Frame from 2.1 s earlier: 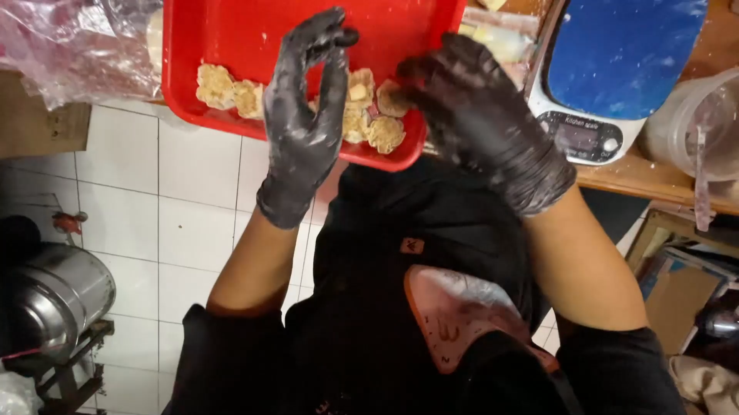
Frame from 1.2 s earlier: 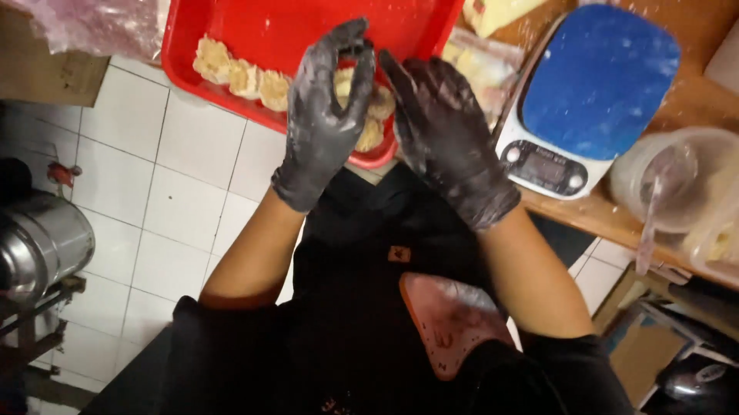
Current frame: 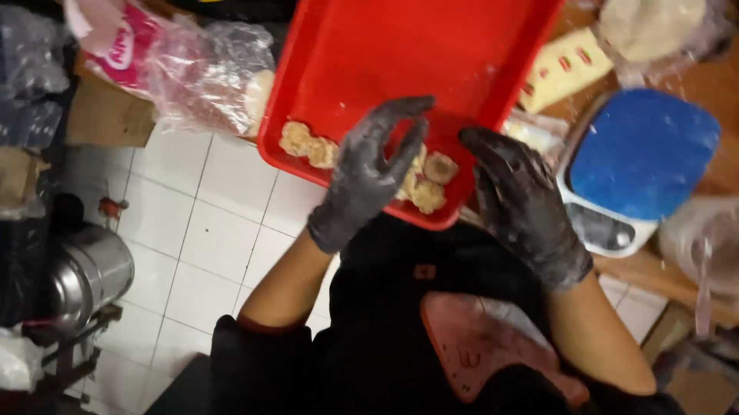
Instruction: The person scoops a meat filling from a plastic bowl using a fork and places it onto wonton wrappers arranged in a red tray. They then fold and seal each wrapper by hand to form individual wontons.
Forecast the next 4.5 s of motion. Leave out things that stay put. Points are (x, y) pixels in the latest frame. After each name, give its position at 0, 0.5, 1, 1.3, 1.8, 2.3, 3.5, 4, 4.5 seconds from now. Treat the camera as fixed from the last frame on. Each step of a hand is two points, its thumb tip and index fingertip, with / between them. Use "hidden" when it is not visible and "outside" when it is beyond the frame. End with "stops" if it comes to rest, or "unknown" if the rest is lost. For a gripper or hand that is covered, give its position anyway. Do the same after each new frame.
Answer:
translucent round plastic bowl of filling: (707, 244) (707, 244) (707, 244) (707, 244) (732, 235) (639, 180) (227, 104) (259, 102) (385, 121)
metal fork: (704, 288) (704, 288) (704, 288) (704, 288) outside outside (395, 109) (462, 88) (460, 114)
left hand: (427, 125)/(429, 105) (442, 178)/(448, 153) (679, 256)/(704, 240) (722, 253)/(728, 231) (717, 234)/(687, 226) (590, 189)/(573, 190) (169, 142)/(179, 148) (198, 140)/(203, 149) (316, 149)/(306, 151)
right hand: (474, 169)/(464, 137) (467, 199)/(462, 161) (733, 331)/outside (708, 316)/outside outside outside (404, 91)/(400, 91) (506, 73)/(482, 78) (509, 110)/(504, 103)

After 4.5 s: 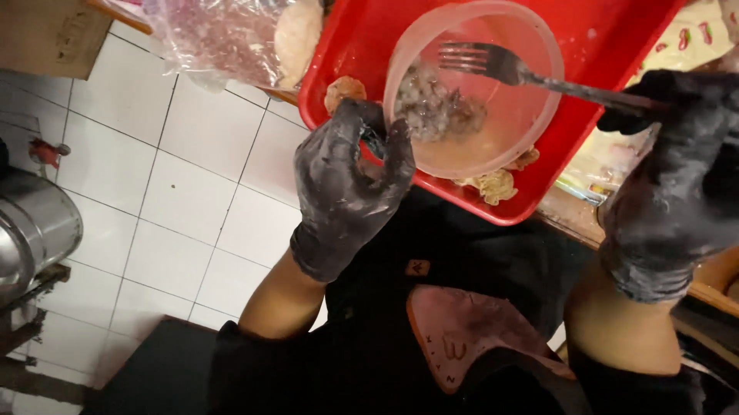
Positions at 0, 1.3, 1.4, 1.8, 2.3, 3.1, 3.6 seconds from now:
translucent round plastic bowl of filling: (472, 89) (483, 85) (478, 84) (442, 69) (406, 60) (306, 53) (325, 53)
metal fork: (577, 91) (593, 78) (585, 74) (542, 52) (542, 57) (482, 105) (508, 106)
left hand: (398, 121)/(384, 123) (430, 130)/(412, 126) (423, 128)/(406, 125) (377, 116)/(366, 123) (340, 109)/(338, 114) (235, 88)/(239, 103) (262, 93)/(219, 76)
right hand: (719, 104)/(655, 86) (684, 49)/(663, 55) (681, 46)/(653, 53) (633, 70)/(634, 58) (595, 91)/(612, 62) (527, 86)/(508, 90) (553, 82)/(543, 86)

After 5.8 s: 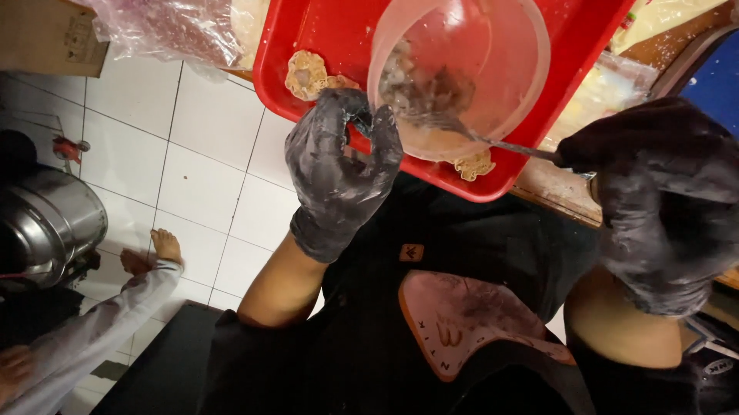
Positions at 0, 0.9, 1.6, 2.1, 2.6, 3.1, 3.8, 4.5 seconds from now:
translucent round plastic bowl of filling: (458, 71) (389, 48) (282, 36) (315, 33) (325, 38) (439, 65) (472, 72) (301, 27)
metal fork: (531, 151) (554, 82) (489, 85) (549, 83) (497, 111) (564, 102) (576, 62) (500, 94)
left hand: (380, 110)/(367, 110) (308, 91)/(308, 96) (222, 75)/(157, 66) (255, 73)/(203, 55) (263, 76)/(240, 66) (359, 102)/(344, 108) (394, 113)/(385, 118) (231, 73)/(229, 78)
right hand: (724, 111)/(652, 126) (649, 45)/(611, 79) (540, 52)/(522, 62) (621, 51)/(602, 59) (545, 89)/(529, 93) (633, 134)/(641, 94) (688, 46)/(654, 54) (551, 64)/(535, 71)

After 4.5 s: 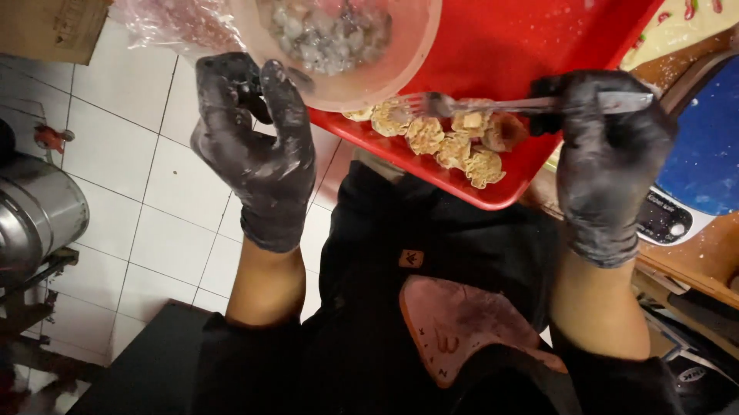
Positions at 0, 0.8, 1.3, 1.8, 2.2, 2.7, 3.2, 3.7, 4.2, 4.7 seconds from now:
translucent round plastic bowl of filling: (336, 25) (331, 33) (371, 22) (541, 69) (574, 110) (463, 74) (431, 65) (429, 53) (449, 60) (461, 51)
metal fork: (522, 105) (530, 126) (536, 141) (690, 145) (673, 151) (569, 157) (543, 140) (573, 128) (559, 133) (594, 135)
left hand: (262, 68)/(257, 72) (260, 68)/(219, 56) (297, 60)/(284, 61) (461, 99)/(444, 104) (490, 130)/(473, 133) (392, 117)/(385, 119) (355, 109)/(352, 117) (363, 105)/(356, 110) (380, 107)/(364, 109) (380, 98)/(370, 97)
right hand: (576, 79)/(558, 84) (511, 178)/(504, 175) (630, 157)/(595, 148) outside (704, 176)/(713, 171) (600, 179)/(598, 157) (590, 163)/(581, 150) (674, 161)/(627, 116) (654, 130)/(627, 110) (674, 137)/(643, 120)

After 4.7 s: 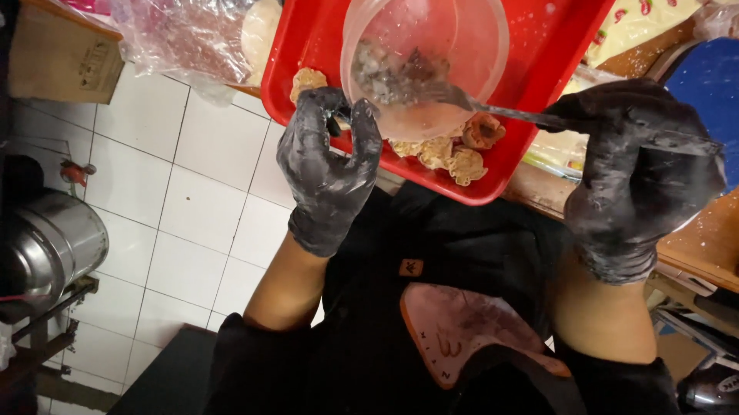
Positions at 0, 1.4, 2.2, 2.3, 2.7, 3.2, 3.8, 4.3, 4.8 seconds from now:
translucent round plastic bowl of filling: (425, 58) (430, 53) (423, 50) (422, 49) (389, 40) (375, 45) (428, 61) (494, 83) (486, 79)
metal fork: (548, 120) (522, 85) (519, 89) (517, 88) (556, 102) (505, 149) (601, 133) (578, 150) (592, 123)
left hand: (357, 105)/(348, 105) (361, 92)/(352, 98) (370, 78)/(353, 81) (369, 78)/(355, 86) (331, 73)/(322, 69) (315, 78)/(271, 62) (358, 98)/(352, 98) (417, 117)/(401, 109) (416, 111)/(402, 110)
right hand: (615, 114)/(592, 102) (586, 62)/(542, 73) (594, 70)/(560, 68) (588, 69)/(558, 68) (625, 81)/(589, 87) (548, 148)/(534, 147) (707, 149)/(651, 143) (667, 163)/(626, 153) (677, 103)/(648, 110)

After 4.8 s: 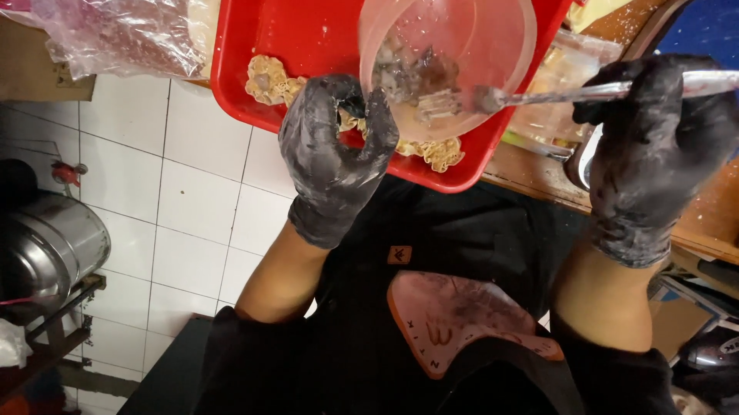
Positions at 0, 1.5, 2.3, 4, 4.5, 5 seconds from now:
translucent round plastic bowl of filling: (447, 54) (424, 50) (378, 41) (474, 79) (473, 79) (476, 85)
metal fork: (572, 96) (535, 92) (568, 127) hidden hidden (590, 135)
left hand: (373, 95)/(358, 95) (368, 86)/(336, 82) (311, 68)/(291, 62) (399, 116)/(382, 114) (397, 114)/(376, 113) (398, 121)/(371, 111)
right hand: (663, 69)/(633, 78) (605, 63)/(579, 73) (626, 98)/(612, 108) unknown

